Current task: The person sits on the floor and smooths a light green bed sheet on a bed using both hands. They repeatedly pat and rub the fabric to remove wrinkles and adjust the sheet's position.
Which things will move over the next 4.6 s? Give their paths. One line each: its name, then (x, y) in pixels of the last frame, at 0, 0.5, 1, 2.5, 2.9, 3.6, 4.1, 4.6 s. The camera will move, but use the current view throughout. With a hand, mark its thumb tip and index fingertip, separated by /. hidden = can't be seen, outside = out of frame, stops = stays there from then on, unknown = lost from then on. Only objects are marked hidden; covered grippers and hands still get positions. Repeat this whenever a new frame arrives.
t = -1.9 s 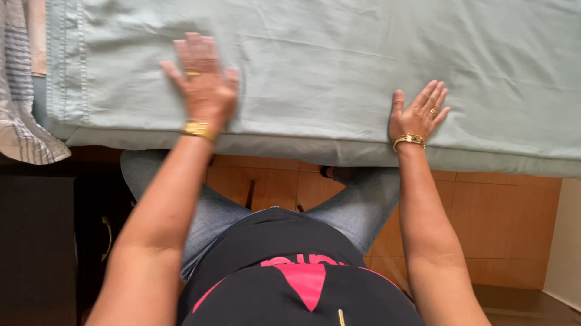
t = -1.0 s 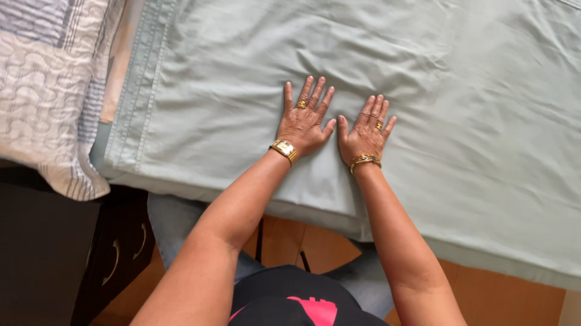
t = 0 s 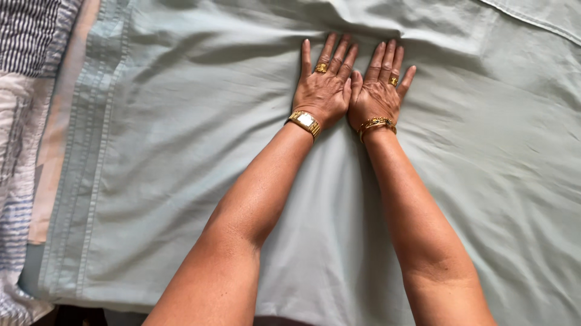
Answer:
light green bed sheet: (381, 136) (351, 125) (347, 130) (386, 238) (380, 233) (396, 253) (396, 244) (413, 256)
left hand: (355, 83)/(360, 46) (366, 38)/(365, 6) (365, 17)/(365, 9) (302, 299)/(315, 277) (240, 266)/(236, 241) (103, 232)/(80, 244) (97, 227)/(84, 246) (155, 243)/(100, 239)
right hand: (357, 77)/(383, 50) (361, 34)/(384, 4) (362, 6)/(374, 9) (306, 273)/(315, 249) (346, 277)/(380, 257) (361, 274)/(399, 257) (439, 282)/(482, 272) (512, 303)/(557, 314)

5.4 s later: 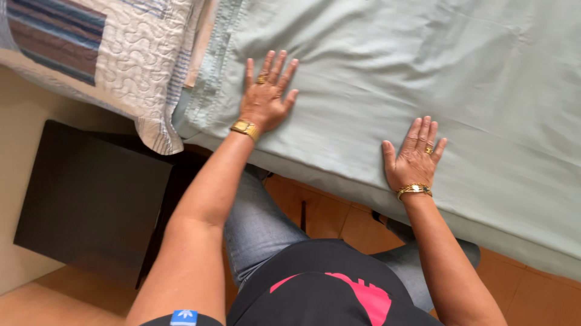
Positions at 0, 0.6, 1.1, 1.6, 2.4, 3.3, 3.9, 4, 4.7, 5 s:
light green bed sheet: (418, 77) (445, 93) (464, 107) (464, 112) (460, 110) (457, 102) (467, 98) (472, 97) (478, 55) (462, 49)
left hand: (299, 95)/(298, 62) (271, 101)/(265, 65) (342, 131)/(347, 101) (341, 130)/(346, 100) (311, 136)/(313, 106) (228, 102)/(212, 74) (307, 117)/(308, 86) (339, 128)/(345, 99) (438, 78)/(455, 48) (467, 25)/outside
right hand: (387, 147)/(420, 125) (326, 139)/(355, 110) (434, 157)/(477, 140) (512, 177)/(564, 173) (571, 215)/outside (377, 135)/(411, 113) (367, 176)/(397, 150) (379, 173)/(411, 150) (436, 79)/(462, 52) (461, 31)/(483, 2)

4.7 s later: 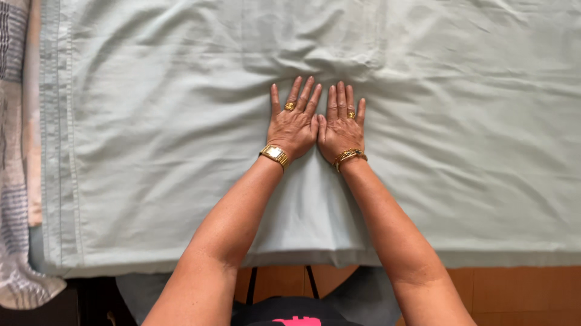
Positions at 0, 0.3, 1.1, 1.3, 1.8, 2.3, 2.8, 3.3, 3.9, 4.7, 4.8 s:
light green bed sheet: (345, 91) (331, 85) (325, 94) (325, 99) (350, 76) (342, 119) (348, 134) (350, 138) (363, 132) (351, 123) (346, 125)
left hand: (318, 121)/(322, 90) (326, 64)/(327, 30) outside outside (326, 117)/(331, 89) (321, 214)/(328, 185) (225, 212)/(216, 185) (290, 198)/(282, 169) (254, 184)/(245, 154) stops
right hand: (318, 120)/(332, 90) (325, 67)/(334, 35) unknown

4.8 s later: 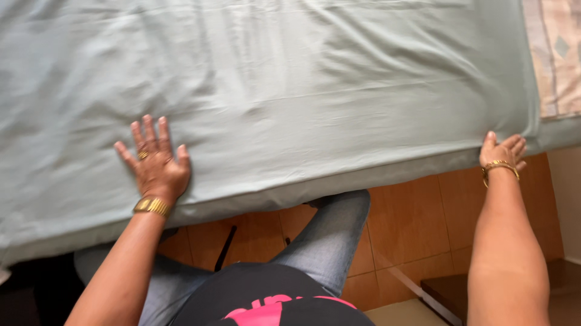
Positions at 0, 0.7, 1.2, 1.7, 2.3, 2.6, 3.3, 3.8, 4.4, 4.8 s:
light green bed sheet: (259, 77) (211, 89) (185, 90) (235, 66) (208, 67) (182, 67) (263, 48) (230, 58) (197, 44) (234, 53)
left hand: (185, 153)/(163, 120) (165, 166)/(142, 136) (51, 185)/(3, 163) (213, 124)/(203, 97) (128, 97)/(115, 68) (18, 141)/outside (244, 56)/(237, 21) (153, 25)/outside (48, 23)/outside outside
right hand: (494, 131)/(526, 137) (206, 158)/(215, 124) (78, 211)/(66, 166) (222, 129)/(221, 95) (141, 108)/(144, 78) (18, 145)/(3, 111) (262, 46)/(273, 15) (167, 24)/outside (49, 21)/outside outside

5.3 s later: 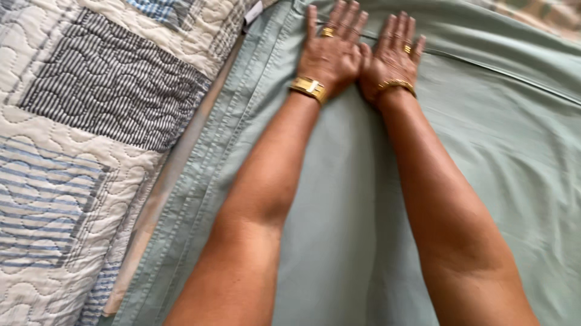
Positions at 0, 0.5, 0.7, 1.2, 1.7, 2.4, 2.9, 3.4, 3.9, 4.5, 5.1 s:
light green bed sheet: (399, 195) (417, 191) (452, 210) (480, 238) (457, 245) (549, 298) (545, 309) outside outside outside outside
left hand: (366, 48)/(371, 9) (375, 16)/outside (476, 52)/(480, 14) (540, 136)/(557, 102) (295, 121)/(309, 78) (440, 306)/(461, 270) outside/(425, 321) outside/(166, 297) outside/(364, 325) outside outside
right hand: (364, 46)/(393, 19) (370, 25)/outside (471, 49)/(502, 18) (540, 114)/outside (288, 111)/(319, 75) (437, 275)/(484, 248) (429, 325)/(481, 310) outside/(180, 300) outside outside outside

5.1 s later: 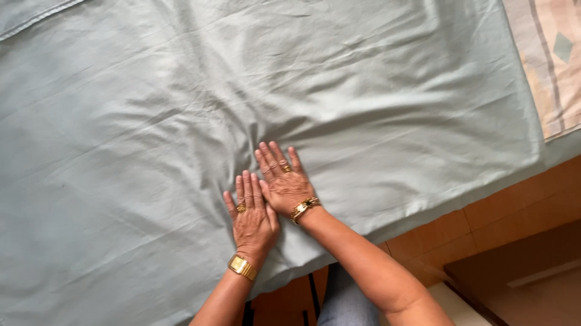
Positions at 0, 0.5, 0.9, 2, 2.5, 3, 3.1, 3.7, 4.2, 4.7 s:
light green bed sheet: (227, 131) (185, 130) (193, 131) (211, 136) (197, 141) (169, 140) (172, 146) (215, 134) (214, 138) (146, 146)
left hand: (271, 211)/(256, 181) (343, 178)/(340, 145) (330, 178)/(328, 145) (308, 135)/(295, 103) (198, 74)/(169, 51) (306, 6)/outside (300, 9)/outside (145, 36)/(134, 20) (154, 80)/(126, 64) (237, 49)/(209, 31)
right hand: (260, 188)/(257, 157) (344, 158)/(354, 130) (333, 158)/(347, 131) (326, 128)/(346, 99) (206, 72)/(209, 37) outside outside (160, 67)/(149, 38) (182, 104)/(176, 74) (242, 50)/(243, 24)

